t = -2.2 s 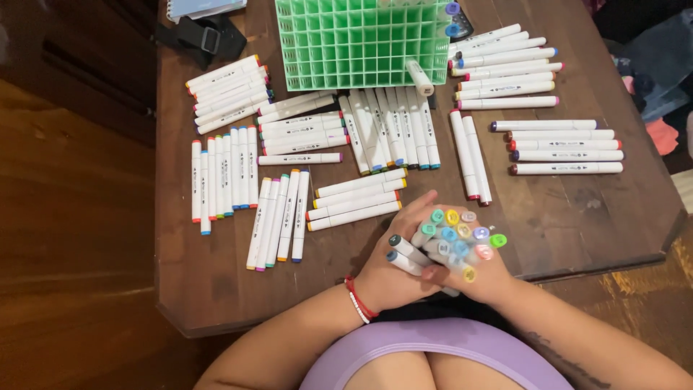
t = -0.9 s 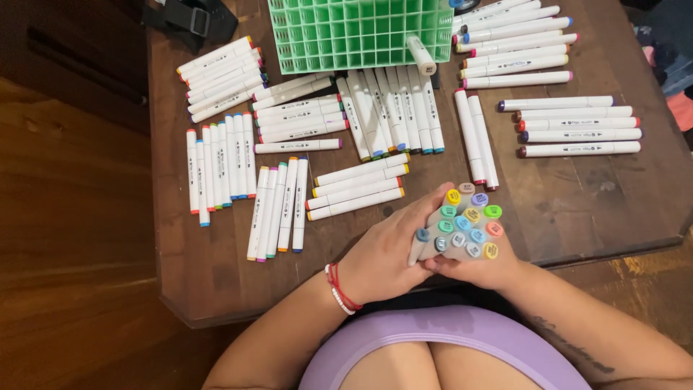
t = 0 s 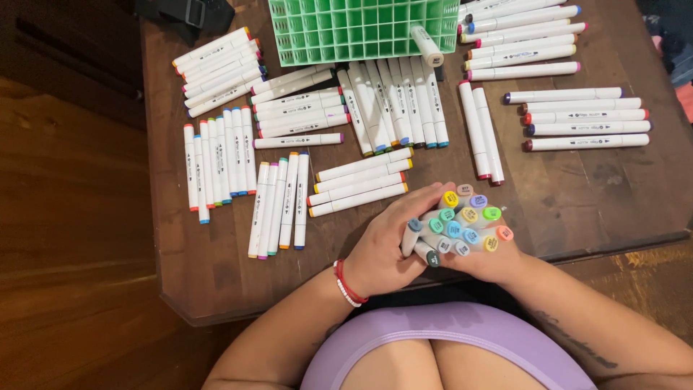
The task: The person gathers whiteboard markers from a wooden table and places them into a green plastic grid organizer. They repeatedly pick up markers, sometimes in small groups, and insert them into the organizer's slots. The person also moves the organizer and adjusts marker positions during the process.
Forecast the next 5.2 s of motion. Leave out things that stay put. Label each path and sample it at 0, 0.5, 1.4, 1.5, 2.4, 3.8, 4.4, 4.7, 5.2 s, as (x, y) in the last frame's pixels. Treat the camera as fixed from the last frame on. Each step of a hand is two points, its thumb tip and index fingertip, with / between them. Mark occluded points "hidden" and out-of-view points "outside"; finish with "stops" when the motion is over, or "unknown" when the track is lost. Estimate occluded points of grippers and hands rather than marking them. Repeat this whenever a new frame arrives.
large bunch of pastel-capped markers: (456, 227) (466, 222) (448, 231) (442, 239) (429, 258) (400, 196) (295, 195) (321, 195) (328, 194)
left hand: (438, 245)/(445, 190) (433, 247)/(439, 167) (427, 258)/(453, 197) (437, 271)/(451, 201) (450, 270)/(411, 199) (434, 254)/(353, 148) (314, 179)/(288, 151) (318, 183)/(351, 156) (302, 190)/(352, 155)
right hand: (430, 253)/(434, 212) (430, 249)/(438, 206) (421, 262)/(427, 216) (433, 266)/(433, 207) (405, 264)/(404, 222) (349, 255)/(362, 164) (319, 273)/(314, 151) (309, 231)/(332, 133) (415, 84)/(427, 36)

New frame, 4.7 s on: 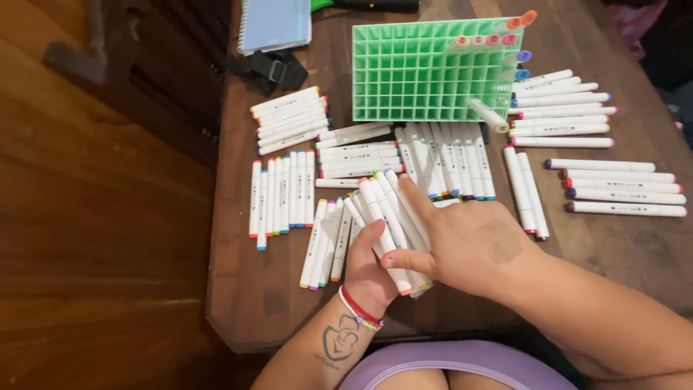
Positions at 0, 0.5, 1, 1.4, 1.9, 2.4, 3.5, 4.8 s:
large bunch of pastel-capped markers: (390, 231) (398, 230) (411, 243) (413, 248) (410, 243) (407, 241) (394, 238) (356, 231)
white marker with pale cap: (488, 116) (488, 116) (463, 222) (412, 242) hidden hidden hidden hidden
pair of purple- and blue-capped markers: (521, 66) (521, 66) (521, 66) (521, 66) (521, 66) (521, 66) (432, 201) (387, 216)
left hand: (386, 220)/(414, 200) (380, 224)/(418, 199) (401, 233)/(440, 212) (404, 220)/(433, 217) (393, 223)/(431, 209) (393, 229)/(428, 211) (391, 207)/(415, 201) (371, 223)/(358, 187)
right hand: (384, 261)/(405, 178) (481, 144)/(498, 108) (466, 154)/(452, 149) (414, 182)/(410, 176) (457, 172)/(455, 139) (491, 62)/(531, 44) (417, 162)/(415, 185) (366, 207)/(364, 155)

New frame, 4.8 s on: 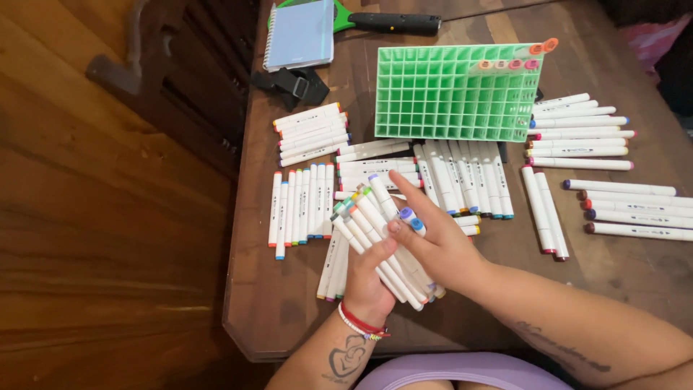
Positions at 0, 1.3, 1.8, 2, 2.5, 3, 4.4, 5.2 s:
large bunch of pastel-capped markers: (384, 246) (518, 309) (560, 309) (549, 317) (527, 301) (455, 259) (354, 209) (270, 128)
left hand: (400, 239)/(385, 203) (527, 359)/(507, 266) (541, 346)/(549, 260) (551, 351)/(539, 262) (529, 332)/(501, 250) (505, 296)/(474, 241) (366, 202)/(375, 204) (286, 115)/(308, 118)
right hand: (396, 223)/(394, 172) (509, 363)/(484, 249) (506, 360)/(502, 263) (498, 364)/(503, 274) (501, 332)/(498, 278) (479, 254)/(485, 194) (358, 228)/(367, 168) (264, 210)/(276, 97)

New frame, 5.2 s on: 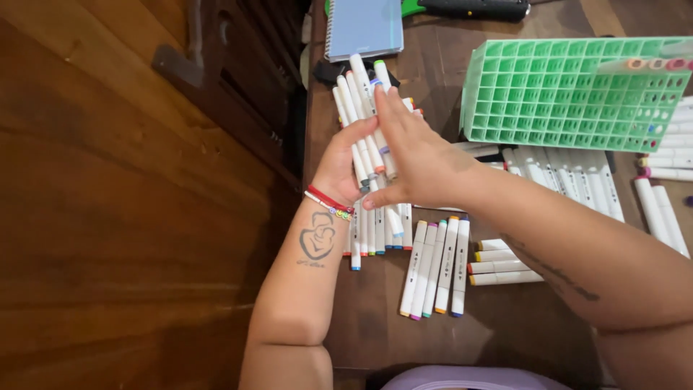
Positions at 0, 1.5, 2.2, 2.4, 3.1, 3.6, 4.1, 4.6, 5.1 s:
large bunch of pastel-capped markers: (366, 125) (648, 193) (611, 242) (643, 280) (656, 331) (665, 322) (672, 331) (685, 327) (645, 287)
left hand: (384, 111)/(401, 113) (635, 208)/(632, 175) (645, 269)/(593, 218) (669, 311)/(606, 235) (667, 367)/(624, 273) (655, 356)/(632, 280) (626, 348)/(637, 286) (656, 355)/(654, 283) (652, 337)/(618, 258)
right hand: (359, 214)/(376, 91) (619, 311)/outside (633, 290)/(634, 215) (644, 324)/(664, 243) (621, 354)/(683, 311) (603, 372)/(605, 336) (590, 350)/(612, 311) (599, 341)/(622, 310) (603, 325)/(622, 255)

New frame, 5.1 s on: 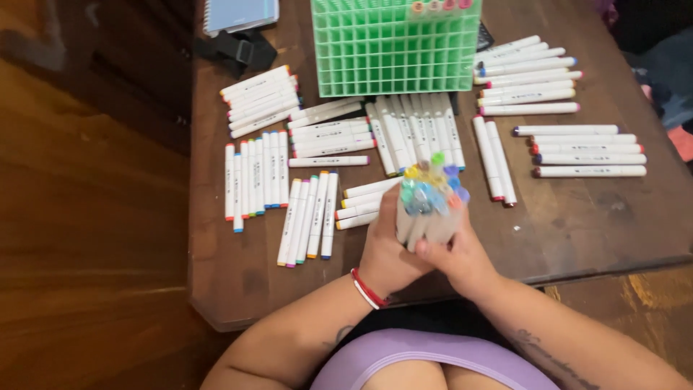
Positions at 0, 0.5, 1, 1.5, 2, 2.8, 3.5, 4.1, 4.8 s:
large bunch of pastel-capped markers: (429, 204) (262, 99) (281, 21) (303, 23) (307, 40) (288, 26) stops
bunch of pink- and orange-capped markers: (442, 8) (442, 8) (442, 8) (442, 8) (442, 8) (428, 12) (421, 8) outside (286, 2)
left hand: (444, 246)/(412, 183) (291, 116)/(278, 83) (282, 3)/(299, 17) (302, 4)/(311, 32) (304, 22)/(308, 16) outside (442, 31)/outside (270, 24)/(263, 20) (279, 21)/(274, 22)
right hand: (414, 244)/(434, 183) (249, 93)/(281, 69) (293, 5)/(304, 28) outside/(333, 27) outside/(322, 20) (391, 9)/outside outside (396, 26)/(395, 18) (430, 89)/(425, 85)

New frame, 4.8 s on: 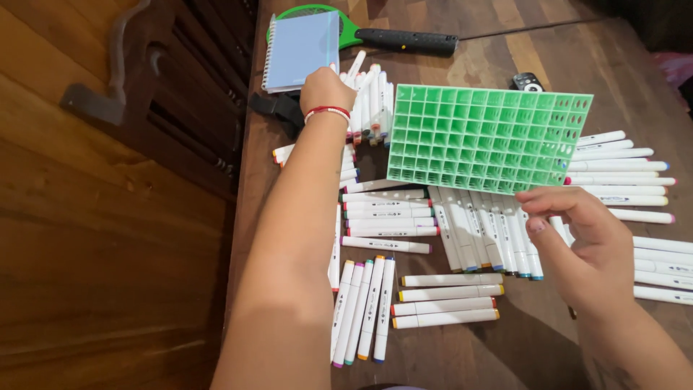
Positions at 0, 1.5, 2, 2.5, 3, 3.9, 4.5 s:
bunch of pink- and orange-capped markers: (352, 74) (330, 103) (322, 116) stops
bunch of bright-capped markers: (344, 165) (344, 165) (316, 169) (317, 165) (316, 174) (372, 295) (375, 311)
left hand: (343, 93)/(337, 92) (324, 129)/(320, 133) (325, 201)/(301, 153) (308, 191)/(305, 158) (283, 181)/(296, 171) (386, 298)/(378, 272) (387, 293)/(379, 276)
right hand: (535, 218)/(529, 214) (497, 254)/(488, 250) (479, 266)/(470, 264) (457, 265)/(449, 265) (447, 274)/(438, 274) (394, 309)/(390, 271) (410, 339)/(418, 307)

